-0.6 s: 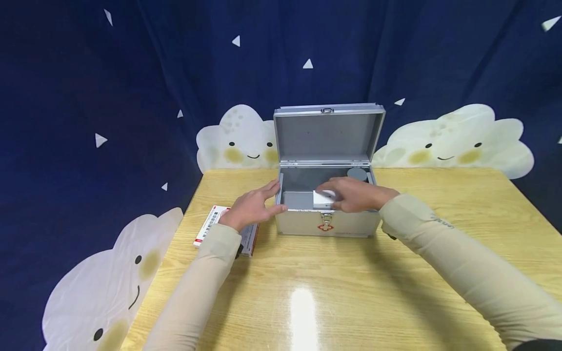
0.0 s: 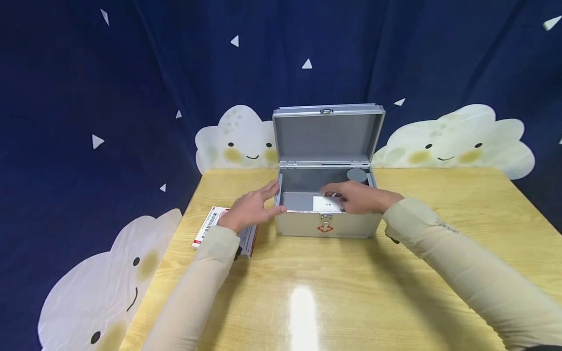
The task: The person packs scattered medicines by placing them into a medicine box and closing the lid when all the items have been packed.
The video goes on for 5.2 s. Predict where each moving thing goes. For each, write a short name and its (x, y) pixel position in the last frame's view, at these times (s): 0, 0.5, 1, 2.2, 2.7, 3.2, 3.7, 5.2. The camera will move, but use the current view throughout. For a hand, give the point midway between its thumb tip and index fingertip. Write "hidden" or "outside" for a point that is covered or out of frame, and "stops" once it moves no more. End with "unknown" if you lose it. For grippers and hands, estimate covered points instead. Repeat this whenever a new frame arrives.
orange-red medicine carton: (248, 241) (248, 241) (248, 241) (248, 241) (249, 233) (248, 231) (249, 229) (242, 220)
left hand: (285, 194) (285, 196) (285, 196) (248, 232) (251, 249) (250, 243) (244, 234) (237, 219)
right hand: (332, 198) (336, 201) (345, 198) (387, 202) (379, 204) stops

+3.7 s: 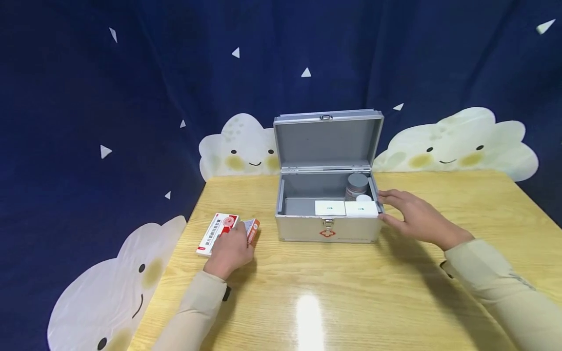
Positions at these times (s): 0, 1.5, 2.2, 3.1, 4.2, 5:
orange-red medicine carton: (251, 234) (245, 225) (239, 209) (255, 189) (307, 180) (311, 188)
left hand: (247, 239) (239, 224) (233, 209) (253, 185) (306, 179) (311, 185)

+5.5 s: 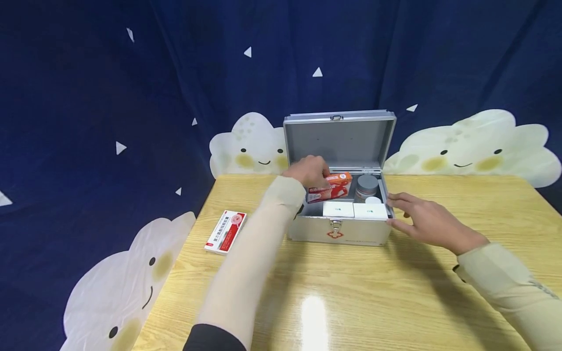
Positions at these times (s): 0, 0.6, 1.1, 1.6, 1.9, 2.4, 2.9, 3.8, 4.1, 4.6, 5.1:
orange-red medicine carton: (329, 188) (340, 196) (344, 201) hidden hidden hidden hidden (321, 208) stops
left hand: (331, 185) (340, 197) (337, 203) (340, 202) (343, 197) (340, 195) (347, 196) (302, 162) (266, 167) (243, 202) (234, 239)

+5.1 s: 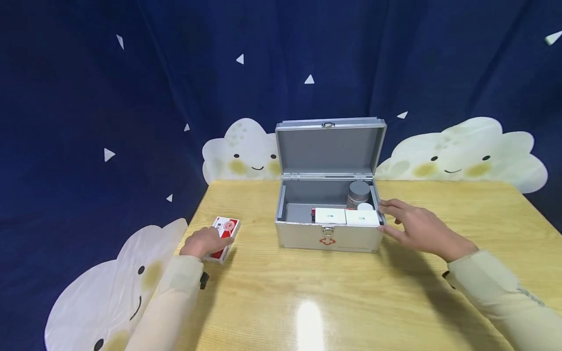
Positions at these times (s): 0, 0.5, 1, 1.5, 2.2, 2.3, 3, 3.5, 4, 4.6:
flat white and red medicine carton: (222, 238) (221, 238) (220, 238) (222, 236) (232, 212) (238, 203) (301, 175) (313, 176) (321, 193) (323, 195)
left hand: (226, 245) (219, 244) (219, 245) (217, 239) (225, 212) (230, 204) (288, 179) (303, 176) (313, 187) (319, 188)

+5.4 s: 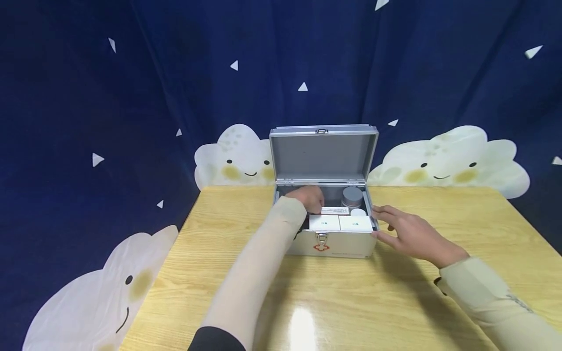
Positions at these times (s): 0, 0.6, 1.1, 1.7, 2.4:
left hand: (318, 211) (324, 207) (307, 178) (274, 173) (278, 140)
right hand: (374, 223) (374, 222) (373, 220) (375, 197) (379, 130)

